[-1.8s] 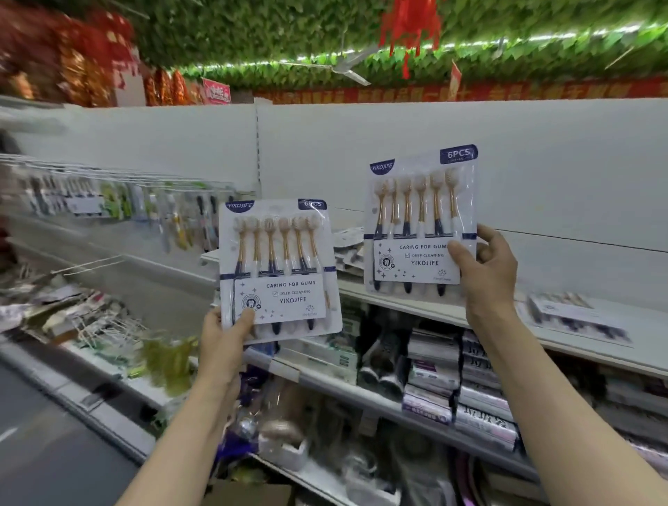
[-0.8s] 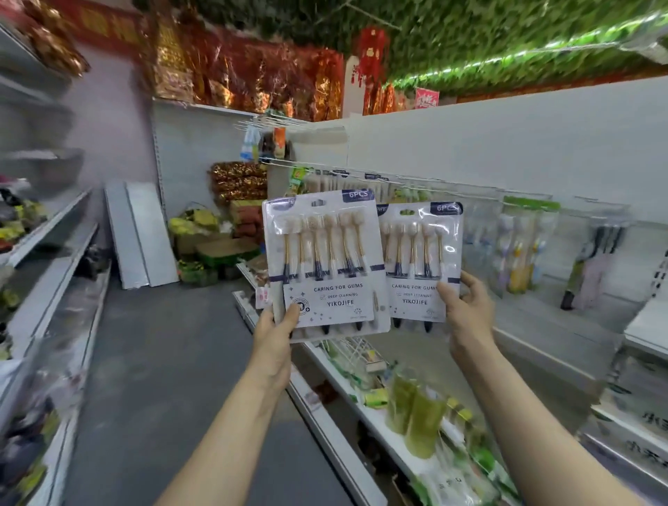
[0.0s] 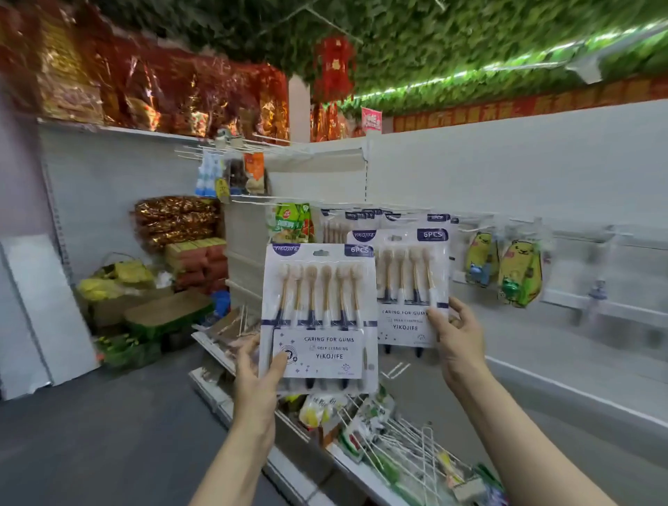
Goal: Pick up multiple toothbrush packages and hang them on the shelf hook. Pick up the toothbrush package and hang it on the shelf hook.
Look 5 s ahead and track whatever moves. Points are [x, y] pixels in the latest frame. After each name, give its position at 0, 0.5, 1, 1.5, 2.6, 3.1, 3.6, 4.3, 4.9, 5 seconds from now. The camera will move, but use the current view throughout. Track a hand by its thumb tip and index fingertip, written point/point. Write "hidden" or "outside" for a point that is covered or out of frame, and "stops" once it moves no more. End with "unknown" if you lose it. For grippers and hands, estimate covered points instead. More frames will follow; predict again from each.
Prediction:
white six-pack of toothbrushes: [409, 290] [387, 258] [404, 254] [389, 212] [389, 212] hidden hidden hidden hidden hidden
white six-pack of toothbrushes: [319, 317] [317, 278] [343, 265] [360, 268] [395, 255] stops
left hand: [285, 352]/[265, 334] [290, 297]/[279, 286] [320, 281]/[310, 270] [338, 283]/[330, 270] [373, 273]/[366, 263] [377, 280]/[371, 272] [441, 333]/[441, 321] outside unknown
right hand: [426, 311]/[441, 297] [400, 273]/[416, 267] [414, 267]/[429, 264] [395, 240]/[400, 240] [419, 229]/[423, 229] [425, 243]/[433, 244] [495, 339]/[518, 333] unknown

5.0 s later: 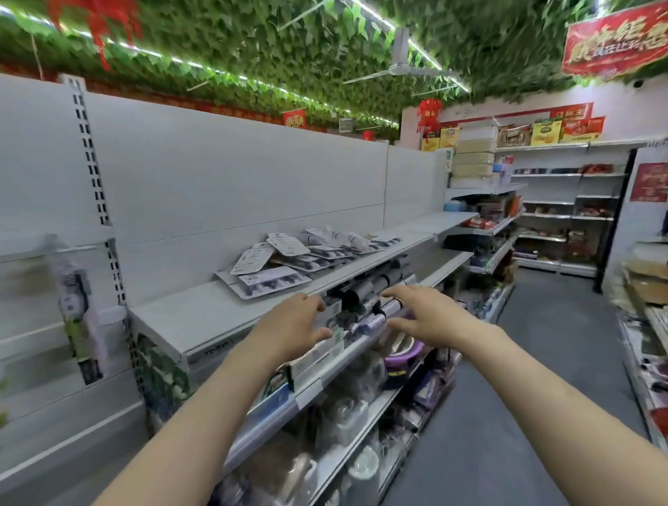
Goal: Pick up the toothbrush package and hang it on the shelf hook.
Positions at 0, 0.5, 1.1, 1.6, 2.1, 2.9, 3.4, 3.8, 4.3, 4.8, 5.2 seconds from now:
pink toothbrush in clear case: hidden hidden [353, 237] [361, 224] [373, 218] [370, 272] [308, 403] outside hidden hidden hidden
pink toothbrush in clear case: hidden hidden hidden hidden [350, 220] [358, 272] [296, 467] hidden hidden hidden hidden
left hand: [335, 331]/[324, 307] [362, 268]/[351, 259] [357, 238]/[347, 233] [355, 231]/[340, 232] [353, 224]/[341, 217] [367, 280]/[357, 279] [324, 489]/[297, 485] unknown
right hand: [386, 321]/[382, 292] [387, 263]/[386, 252] [354, 238]/[355, 230] [361, 228]/[358, 224] [373, 222]/[369, 216] [372, 271]/[367, 272] [320, 410]/[299, 407] outside unknown

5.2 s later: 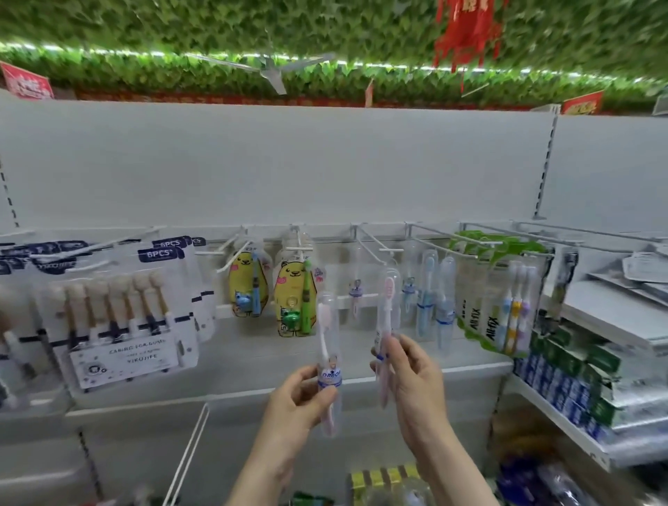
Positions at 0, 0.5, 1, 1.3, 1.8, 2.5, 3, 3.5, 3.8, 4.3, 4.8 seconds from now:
pink toothbrush in clear case: [386, 336] [371, 314] [372, 294] hidden hidden hidden hidden hidden hidden hidden hidden
pink toothbrush in clear case: [329, 362] [334, 338] [347, 338] [381, 331] [379, 326] [369, 303] [362, 301] hidden hidden hidden hidden
left hand: [332, 391]/[329, 372] [339, 362]/[334, 344] [351, 362]/[347, 343] [385, 362]/[375, 338] [381, 349]/[375, 332] [367, 329]/[363, 318] [475, 394]/[456, 367] outside outside outside outside
right hand: [387, 341]/[377, 339] [373, 315]/[365, 317] [378, 299]/[381, 291] [394, 309]/[384, 298] [377, 301]/[376, 294] [367, 297]/[367, 293] [499, 401]/[498, 385] outside outside outside outside

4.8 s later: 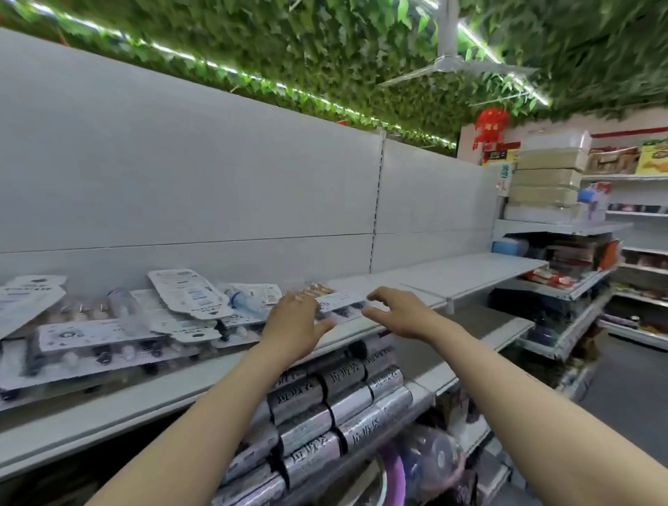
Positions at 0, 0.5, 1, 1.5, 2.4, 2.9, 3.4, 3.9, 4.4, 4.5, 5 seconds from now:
white six-pack of toothbrushes: [334, 299] [323, 299] [342, 271] [329, 252] [358, 276] [93, 440] hidden hidden hidden hidden hidden
blue toothbrush in clear case: [242, 300] [242, 300] [242, 300] [230, 279] [217, 332] hidden hidden hidden hidden hidden hidden
left hand: [333, 319]/[320, 315] [348, 300]/[322, 300] [339, 285]/[315, 282] [272, 291]/[243, 285] [253, 357]/[238, 342] unknown
right hand: [363, 309]/[370, 297] [355, 286]/[354, 281] [369, 273]/[366, 272] [357, 266]/[352, 263] [390, 305]/[382, 302] [188, 495]/[178, 480] unknown

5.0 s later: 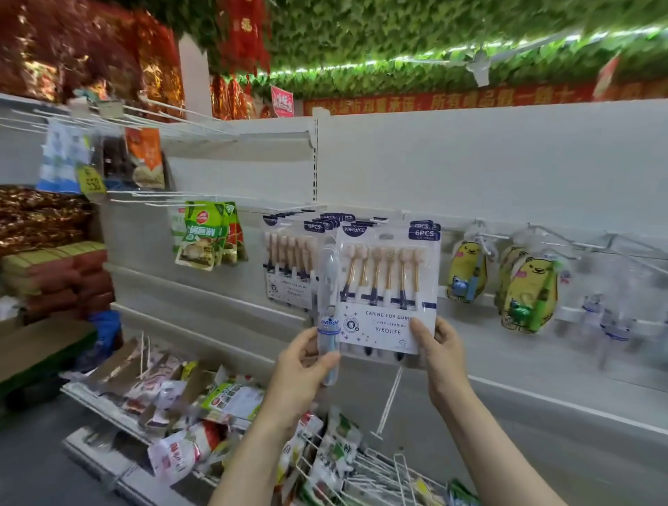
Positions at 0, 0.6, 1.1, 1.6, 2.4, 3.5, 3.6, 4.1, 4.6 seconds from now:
white six-pack of toothbrushes: [383, 294] [378, 287] [385, 282] [380, 277] [380, 277] hidden hidden hidden hidden
blue toothbrush in clear case: [328, 315] [337, 308] [357, 314] [455, 346] outside outside outside outside hidden
left hand: [336, 354]/[329, 328] [343, 346]/[338, 321] [362, 350]/[353, 323] [455, 389]/[445, 358] outside outside outside outside unknown
right hand: [412, 323]/[412, 318] [401, 312]/[406, 309] [412, 310]/[413, 310] [463, 331]/[455, 328] outside outside outside outside unknown

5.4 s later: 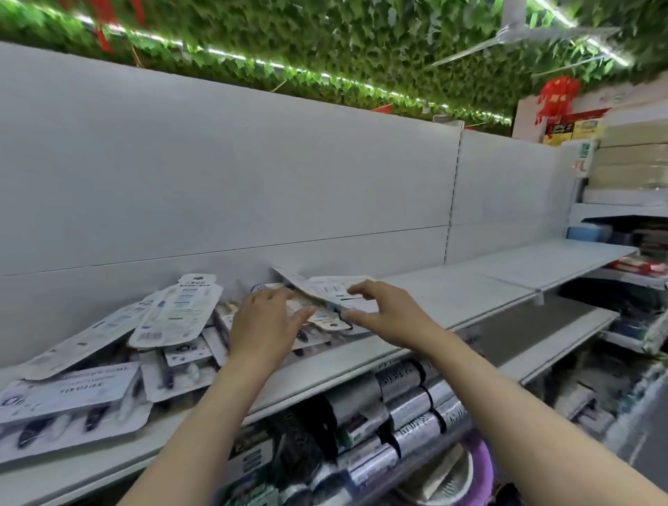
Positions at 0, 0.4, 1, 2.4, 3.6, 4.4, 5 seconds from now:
yellow cartoon pack with blue toothbrush: [310, 289] [344, 257] [348, 252] [343, 251] [78, 449] hidden hidden
yellow cartoon pack with green toothbrush: [340, 287] [340, 287] [340, 287] [375, 235] [188, 414] hidden hidden
left hand: [311, 305]/[293, 294] [313, 289]/[288, 274] [349, 237]/[309, 240] [357, 267]/[335, 258] [169, 483]/[117, 462] unknown
right hand: [343, 314]/[349, 291] [375, 243]/[378, 257] [388, 261]/[382, 261] [382, 254]/[391, 253] [182, 478]/[185, 361] unknown

